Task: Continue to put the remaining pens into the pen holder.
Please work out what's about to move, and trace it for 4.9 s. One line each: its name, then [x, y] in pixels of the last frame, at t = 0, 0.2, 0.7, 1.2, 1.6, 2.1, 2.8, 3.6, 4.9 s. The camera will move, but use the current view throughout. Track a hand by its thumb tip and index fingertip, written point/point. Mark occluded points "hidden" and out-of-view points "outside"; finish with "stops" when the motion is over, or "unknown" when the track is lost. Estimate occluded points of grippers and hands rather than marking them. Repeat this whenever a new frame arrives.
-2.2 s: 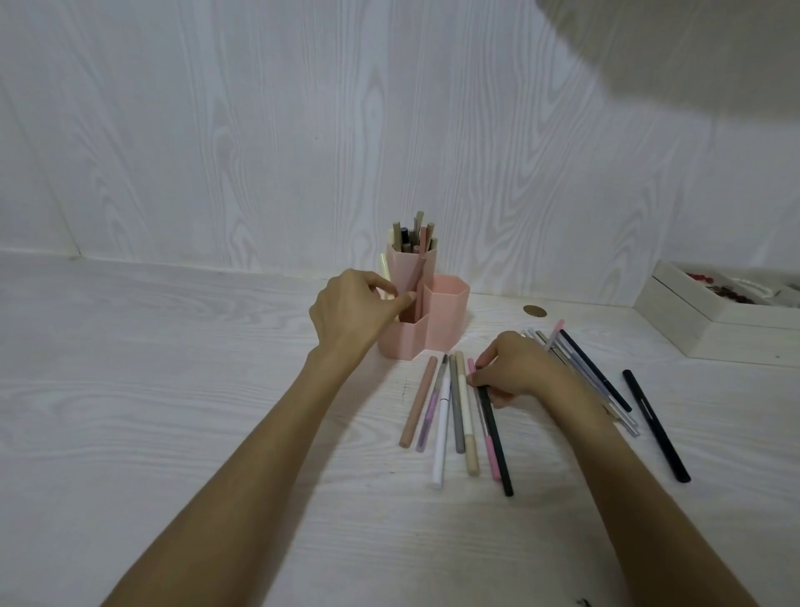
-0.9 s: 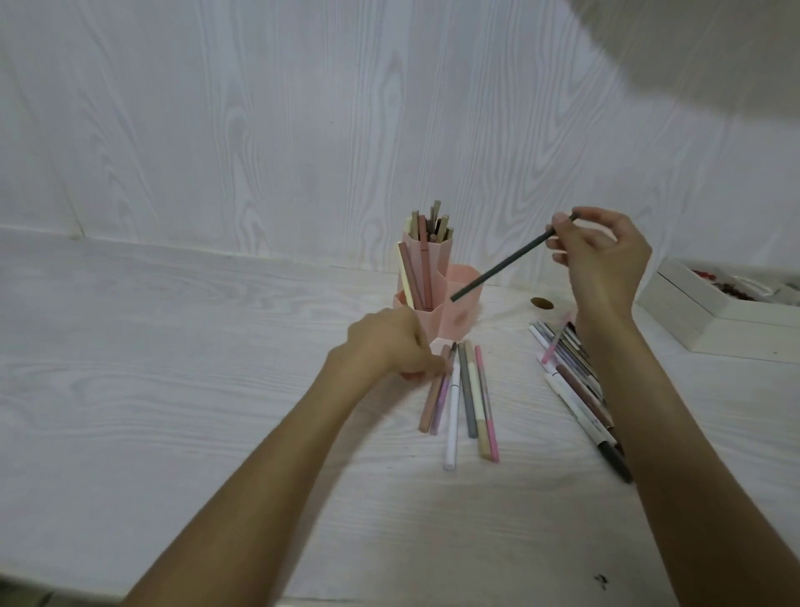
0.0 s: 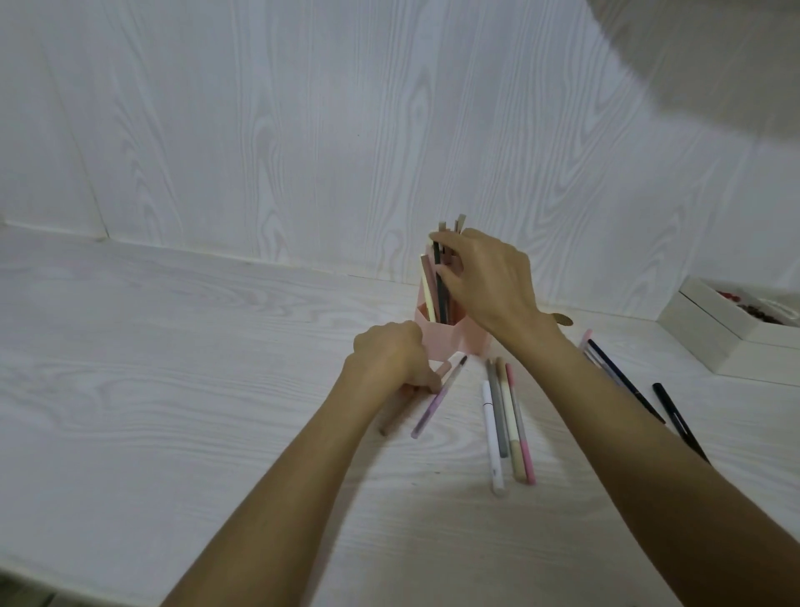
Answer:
dusty pink pen: [411, 399] [408, 402] [407, 260] [438, 284] [432, 282] [425, 288] stops
pink and silver pen: [520, 423] [520, 423] [520, 423] [517, 430] [511, 435] [511, 417] [479, 265] [428, 273] [428, 273]
clear pink-purple brush pen: [439, 397] [439, 397] [439, 397] [439, 397] [439, 397] [439, 397] [420, 391] [415, 392] [455, 285]
cream pen with tan cap: [510, 419] [510, 419] [510, 419] [510, 419] [510, 419] [510, 419] [510, 419] [510, 419] [490, 417]
left hand: [441, 376]/[410, 360] [440, 384]/[408, 367] [401, 238]/[404, 246] [439, 275]/[434, 279] [444, 296]/[438, 301] [439, 364]/[425, 371] [435, 382]/[407, 370] [437, 386]/[407, 369] [446, 282]/[436, 281]
right hand: [448, 252]/[438, 239] [448, 248]/[441, 234] [502, 356]/[508, 344] [498, 377]/[508, 385] [493, 383]/[502, 378] [498, 368]/[504, 368] [495, 219]/[510, 207] [449, 238]/[418, 212] [479, 371]/[485, 357]

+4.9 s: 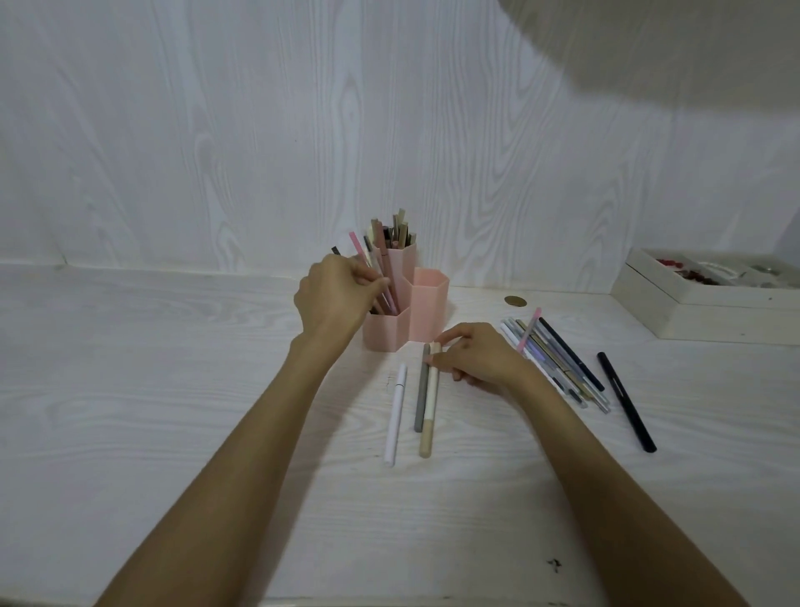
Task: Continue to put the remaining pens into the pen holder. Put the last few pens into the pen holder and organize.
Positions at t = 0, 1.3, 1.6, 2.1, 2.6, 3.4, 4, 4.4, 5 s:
cream pen with tan cap: [431, 399] [396, 261] [378, 271] stops
white pen: [395, 414] [365, 398] [368, 397] [354, 398] [398, 341] [449, 225] [420, 265] stops
gray pen: [422, 388] [422, 388] [422, 388] [422, 388] [422, 388] [395, 382] [384, 385] [382, 385] [438, 232]
left hand: [385, 275]/[377, 274] [387, 368]/[366, 376] [388, 370]/[366, 375] [392, 375]/[365, 366] [403, 317]/[403, 314] [409, 371]/[399, 373] [406, 371]/[370, 369] [400, 372]/[387, 382] [448, 226]/[437, 225]
right hand: [426, 357]/[434, 343] [385, 229]/[393, 206] [384, 235]/[358, 215] [418, 257]/[401, 245] [399, 347]/[396, 308] [449, 232]/[470, 170] [439, 251]/[427, 234] [482, 272]/[469, 261] [511, 356]/[517, 351]

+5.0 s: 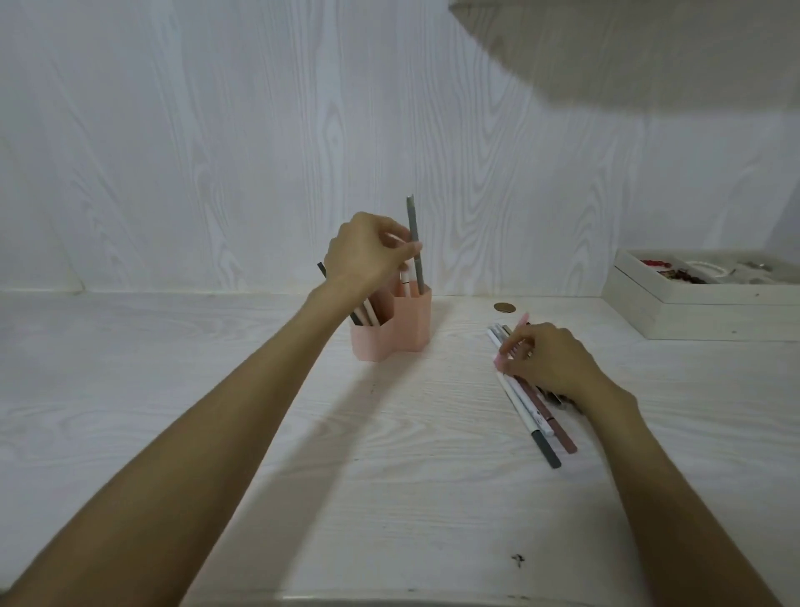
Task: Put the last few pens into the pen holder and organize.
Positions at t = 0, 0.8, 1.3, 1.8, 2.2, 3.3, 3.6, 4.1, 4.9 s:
gray pen: [415, 245] [413, 273] stops
mauve pen: [545, 412] [541, 421] [508, 424] [463, 404] [467, 246] [419, 276] stops
white pen with dark gray cap: [528, 418] [528, 418] [498, 440] [441, 426] [414, 415] [397, 424] [382, 418] [405, 244] [412, 276]
white pen: [530, 403] [530, 403] [490, 408] [444, 406] [422, 391] [422, 391] [437, 396] [468, 389] [469, 389]
left hand: [421, 239]/[412, 238] [422, 283]/[404, 280] [471, 385]/[444, 400] [457, 376]/[432, 366] [433, 374]/[418, 360] [411, 388]/[392, 391] [409, 385]/[387, 383] [403, 209]/[403, 191] [411, 270]/[416, 255]
right hand: [492, 361]/[499, 356] [496, 381]/[499, 373] [472, 387]/[477, 377] [449, 359]/[451, 354] [490, 216]/[502, 206] [425, 320]/[427, 316] [419, 368]/[436, 341] [459, 356]/[457, 341] [458, 357]/[456, 341]

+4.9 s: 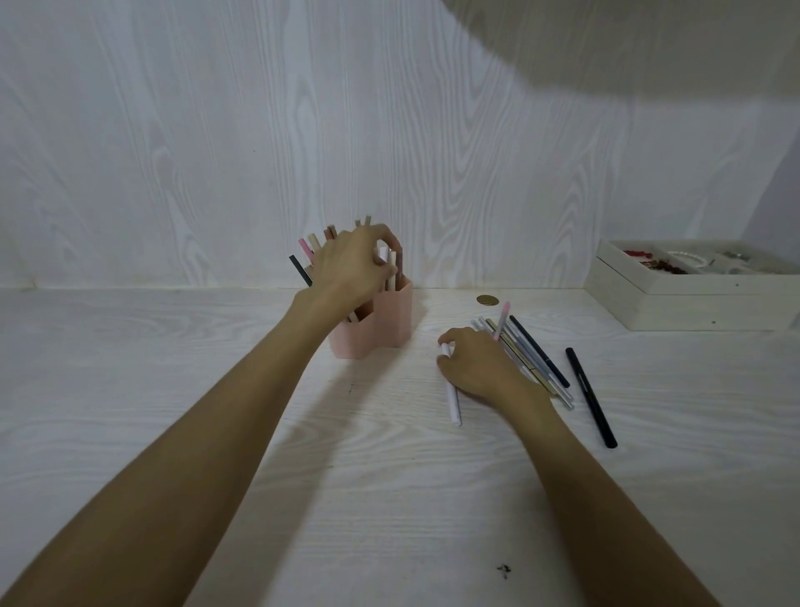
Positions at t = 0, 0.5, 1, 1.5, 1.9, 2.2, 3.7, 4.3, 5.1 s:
white pen: [451, 386] [452, 385] [465, 295] [381, 255] [378, 266] [378, 266] [378, 266] hidden hidden
pink and silver pen: [501, 322] [501, 322] [501, 322] [501, 322] [501, 322] [501, 322] [451, 331] [375, 221] [386, 257]
thick black pen: [591, 397] [591, 397] [591, 397] [591, 397] [591, 397] [591, 397] [471, 385] stops
left hand: [390, 263]/[394, 246] [396, 257]/[384, 239] [386, 327]/[381, 322] [377, 365]/[378, 358] [376, 367]/[380, 357] [397, 373]/[399, 357] [420, 334]/[432, 309] [383, 248]/[382, 245] [414, 324]/[395, 339]
right hand: [441, 353]/[438, 336] [440, 353]/[437, 338] [481, 271]/[489, 259] [379, 232]/[392, 217] [386, 256]/[382, 225] [514, 288]/[515, 288] [452, 354]/[456, 342] stops

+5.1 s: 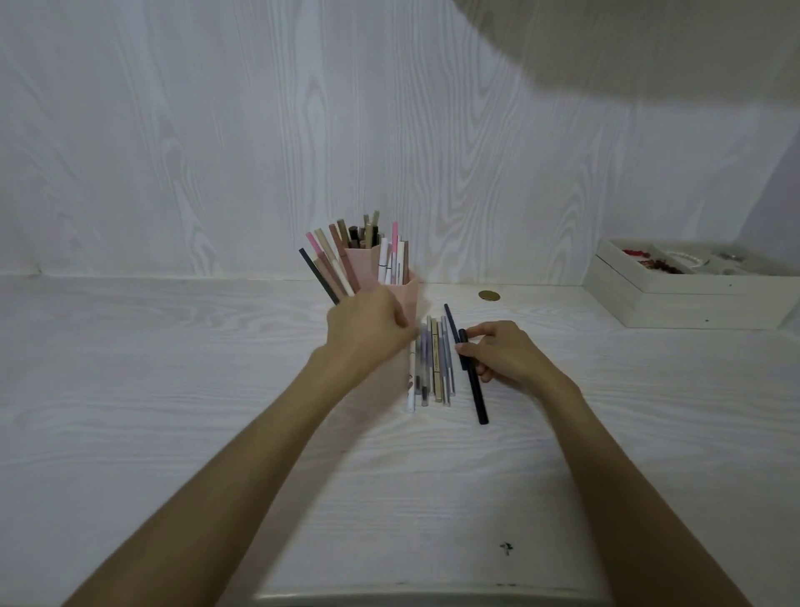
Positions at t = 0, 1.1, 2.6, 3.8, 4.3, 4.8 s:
thick black pen: [474, 377] [374, 255] hidden [380, 256] stops
slim white patterned pen: [411, 372] [376, 380] [391, 216] [418, 261] stops
navy pencil: [455, 335] [455, 335] [467, 331] [460, 265] [392, 255] [394, 253]
clear gray-blue brush pen: [418, 363] [418, 363] [418, 363] [404, 359] stops
left hand: [420, 318]/[400, 332] [418, 351]/[386, 366] [401, 219]/[388, 210] [410, 361]/[398, 368] [407, 357]/[397, 365] [408, 361]/[384, 358]
right hand: [456, 345]/[460, 335] [382, 230]/[374, 214] [463, 335]/[465, 324] [453, 272]/[508, 214] [391, 260]/[392, 217] [454, 306]/[455, 293]

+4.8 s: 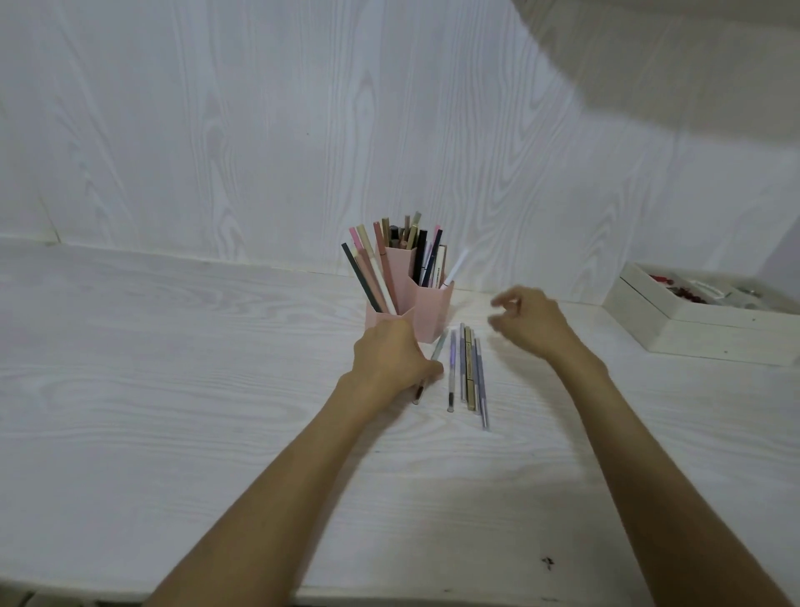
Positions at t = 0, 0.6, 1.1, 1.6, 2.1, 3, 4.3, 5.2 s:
clear gray-blue brush pen: [430, 365] [430, 374] [451, 188] [472, 263] stops
slim lavender and silver pen: [482, 384] [482, 386] [484, 390] [481, 387] [497, 358] [431, 259] hidden hidden
clear purple brush pen: [452, 370] [452, 370] [452, 370] [452, 370] [443, 371] [421, 369] [430, 229] [446, 271]
slim lavender and silver pen: [476, 373] [476, 373] [476, 373] [476, 373] [476, 373] [476, 373] [495, 393] [489, 362]
slim lavender and silver pen: [462, 363] [462, 363] [462, 363] [462, 363] [462, 363] [462, 363] [462, 363] [444, 358]
left hand: [439, 365]/[415, 361] [442, 361]/[436, 358] [442, 209]/[435, 210] [438, 267]/[419, 273] [449, 351]/[425, 364] [434, 356]/[409, 365] [433, 232]/[426, 244] [451, 365]/[424, 374]
right hand: [489, 316]/[489, 302] [476, 347]/[478, 359] [474, 351]/[477, 352] [479, 351]/[480, 341] [515, 329]/[517, 315] [442, 226]/[439, 212] [490, 357]/[503, 365] [488, 343]/[489, 338]

